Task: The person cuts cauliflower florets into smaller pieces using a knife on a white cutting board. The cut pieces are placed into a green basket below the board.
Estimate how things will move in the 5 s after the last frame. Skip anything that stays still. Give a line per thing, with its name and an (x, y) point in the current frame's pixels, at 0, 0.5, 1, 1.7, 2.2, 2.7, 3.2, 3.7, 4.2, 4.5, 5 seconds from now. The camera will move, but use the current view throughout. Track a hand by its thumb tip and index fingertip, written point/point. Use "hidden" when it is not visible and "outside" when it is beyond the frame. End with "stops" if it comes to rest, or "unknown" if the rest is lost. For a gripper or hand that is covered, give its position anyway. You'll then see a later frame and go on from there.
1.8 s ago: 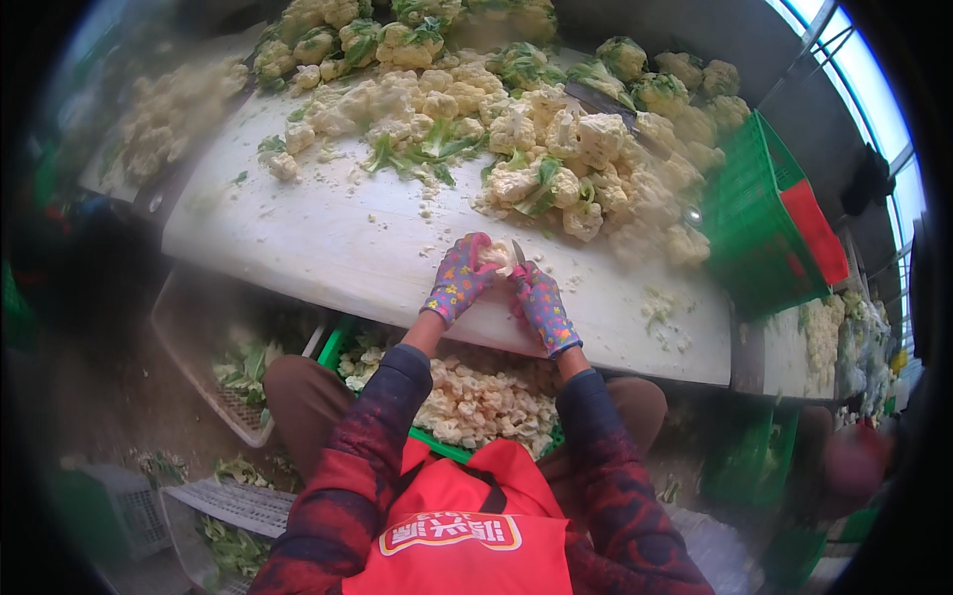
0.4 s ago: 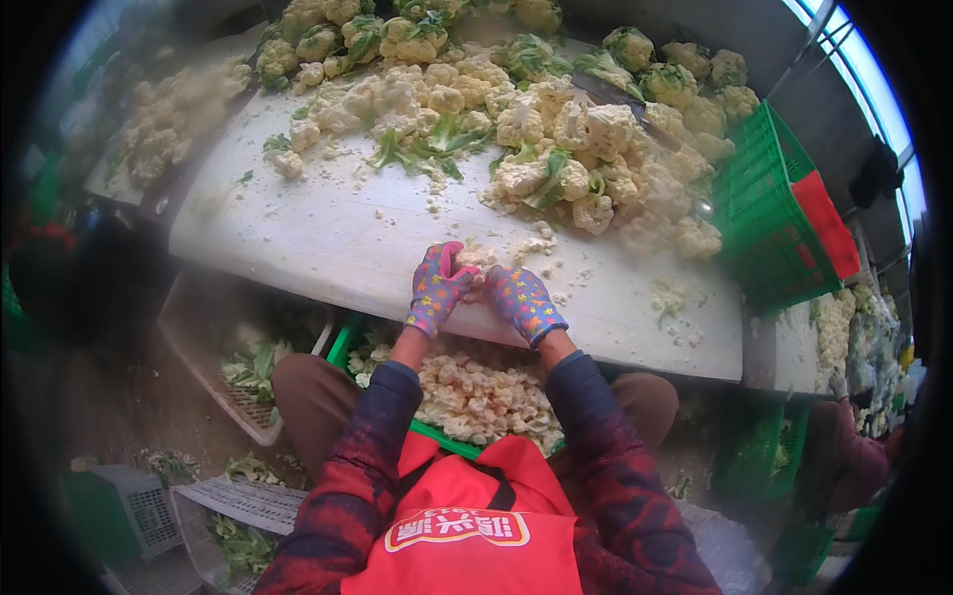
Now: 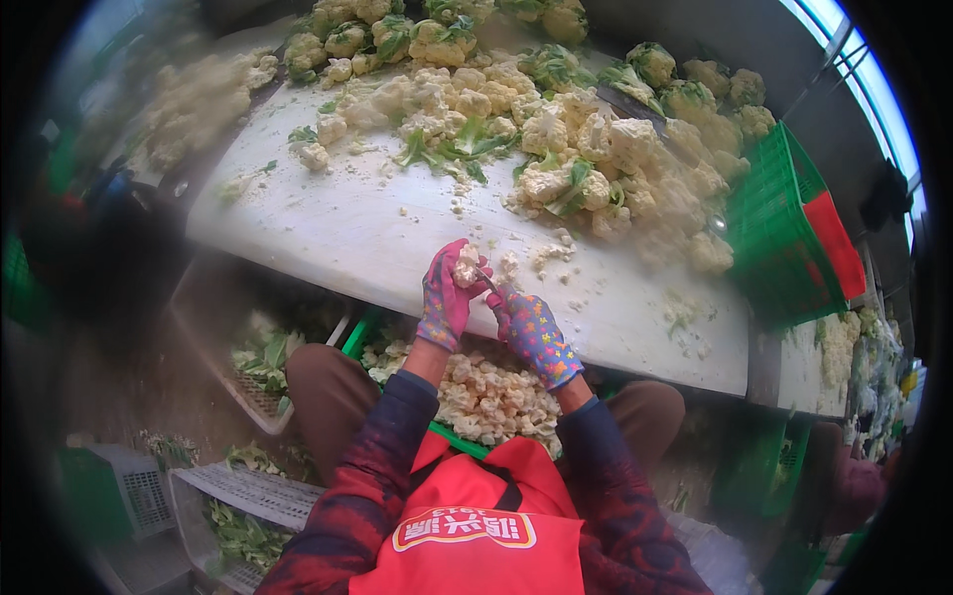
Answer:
small paring knife: (490, 284) (494, 300) (499, 317) (471, 324) (473, 347) (536, 241) (615, 335) (590, 389) (582, 401) hidden hidden
small cauliflower floret: (466, 269) (475, 287) (455, 311) (463, 336) (459, 356) hidden hidden hidden hidden hidden hidden
left hand: (452, 250)/(469, 241) (455, 269)/(464, 263) (436, 293)/(471, 283) (445, 315)/(458, 295) (461, 326)/(475, 307) (512, 283)/(505, 246) (511, 419)/(532, 387) (471, 364)/(448, 333) (474, 333)/(460, 314) (479, 359)/(464, 342) (465, 316)/(477, 311)
right hand: (494, 306)/(493, 294) (474, 309)/(476, 303) (495, 342)/(499, 354) (472, 349)/(477, 348) (472, 363)/(473, 360) (536, 256)/(542, 261) (605, 356)/(605, 341) (590, 414)/(593, 402) (563, 419)/(564, 407) (544, 245)/(551, 228) (552, 165)/(556, 165)

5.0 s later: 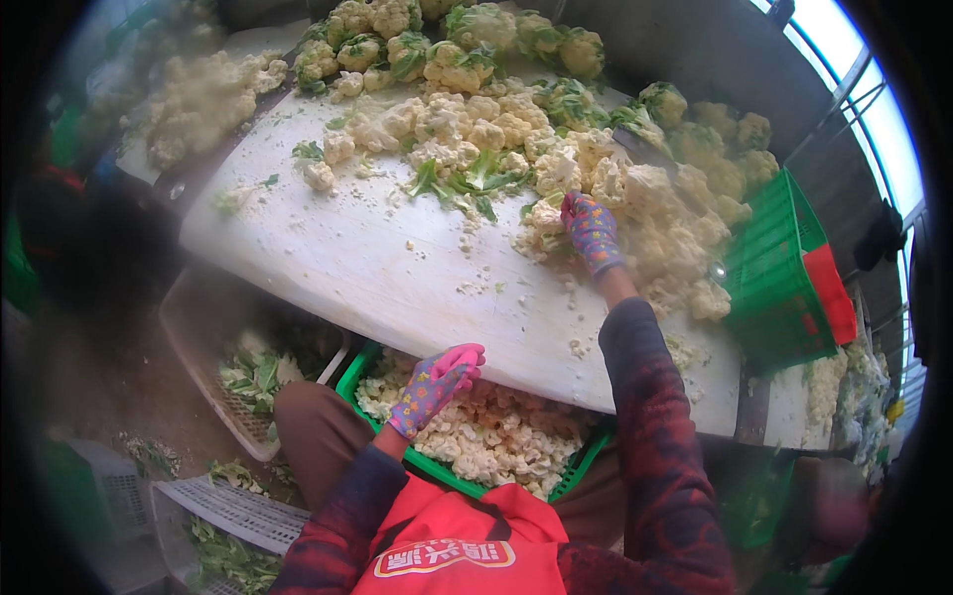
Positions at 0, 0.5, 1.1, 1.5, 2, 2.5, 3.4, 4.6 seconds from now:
small paring knife: hidden hidden (584, 238) (599, 264) (507, 306) (477, 297) hidden (451, 314)
large cauliflower chunk: (548, 222) (537, 245) (540, 247) (512, 248) (464, 280) (463, 278) (466, 279) (458, 267)
green cauliflower leaf: hidden hidden (552, 258) (581, 290) stops
left hand: (470, 360)/(480, 353) (485, 322)/(486, 312) (522, 263)/(521, 227) (492, 243)/(479, 234) (447, 304)/(435, 269) (449, 306)/(437, 273) (440, 314)/(428, 281) (423, 300)/(412, 281)
right hand: (562, 207)/(566, 207) (524, 249)/(524, 231) (575, 255)/(587, 244) (564, 278)/(569, 273) (494, 331)/(487, 330) (470, 307)/(465, 330) (452, 319)/(446, 340) (449, 334)/(440, 348)

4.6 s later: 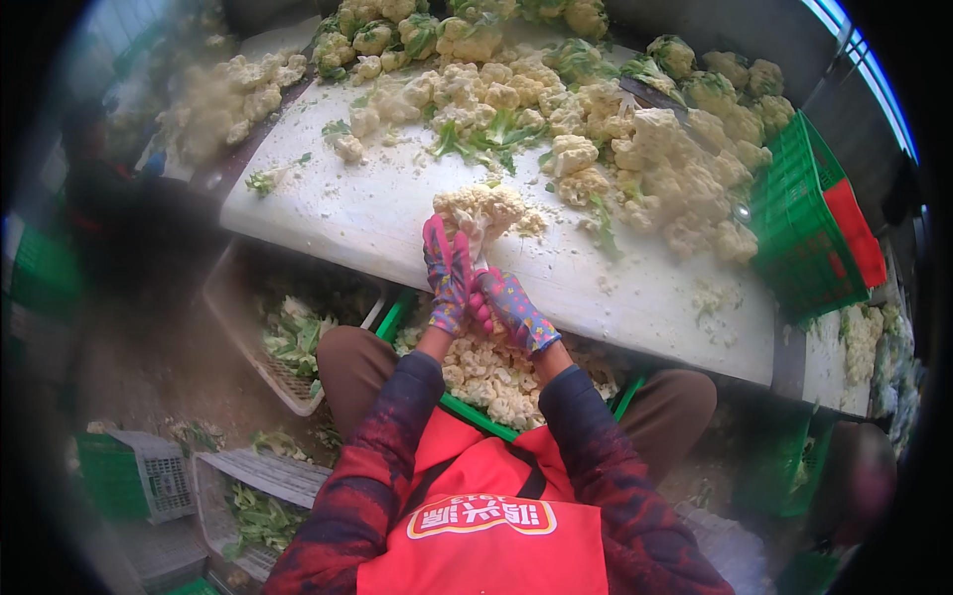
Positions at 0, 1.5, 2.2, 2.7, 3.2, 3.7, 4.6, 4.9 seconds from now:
small paring knife: (479, 256) hidden hidden (512, 218) (501, 229) (490, 239) (487, 269) (491, 271)
large cauliflower chunk: (482, 213) (498, 219) (495, 217) (487, 224) (492, 218) (505, 205) stops
white cauliflower stem piece: hidden hidden (453, 230) (321, 226) hidden hidden hidden hidden
small cauliflower floret: hidden hidden hidden hidden (459, 243) (448, 262) (452, 278) (474, 292)
left hand: (452, 245)/(442, 233) (477, 240)/(460, 213) (452, 233)/(438, 218) (330, 232)/(317, 233) (467, 257)/(443, 238) (449, 269)/(441, 251) (443, 281)/(440, 267) (474, 306)/(471, 279)
right hand: (478, 275)/(471, 290) (488, 257)/(496, 261) (476, 254)/(480, 266) (514, 245)/(514, 249) (493, 282)/(498, 280) (499, 258)/(507, 265) (490, 285)/(495, 294) (483, 294)/(483, 287)

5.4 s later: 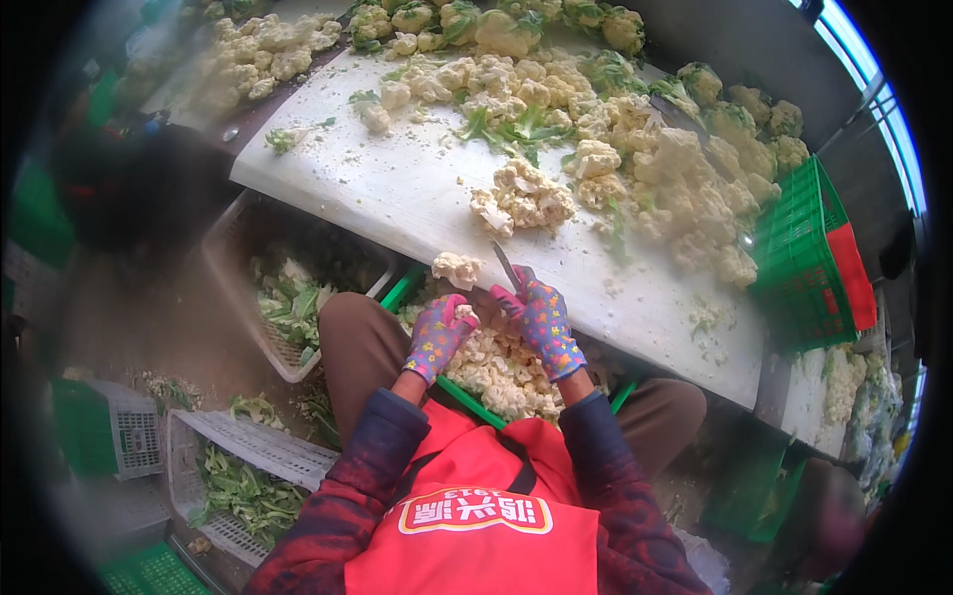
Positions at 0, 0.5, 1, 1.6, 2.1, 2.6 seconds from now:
small paring knife: (506, 268) (453, 247) (483, 282) (525, 326) (529, 259) (526, 220)
small cauliflower floret: (457, 269) (429, 263) (458, 294) (478, 315) hidden hidden
small cauliflower floret: (491, 214) (491, 214) (491, 214) (491, 214) (491, 214) (504, 250)
left hand: (469, 312)/(456, 304) (422, 258)/(436, 261) (449, 304)/(460, 298) (469, 296)/(474, 296) (497, 331)/(493, 321) (497, 253)/(493, 229)
right hand: (492, 290)/(506, 273) (463, 276)/(463, 263) (465, 307)/(474, 290) (519, 352)/(526, 350) (521, 286)/(529, 286) (521, 242)/(521, 245)

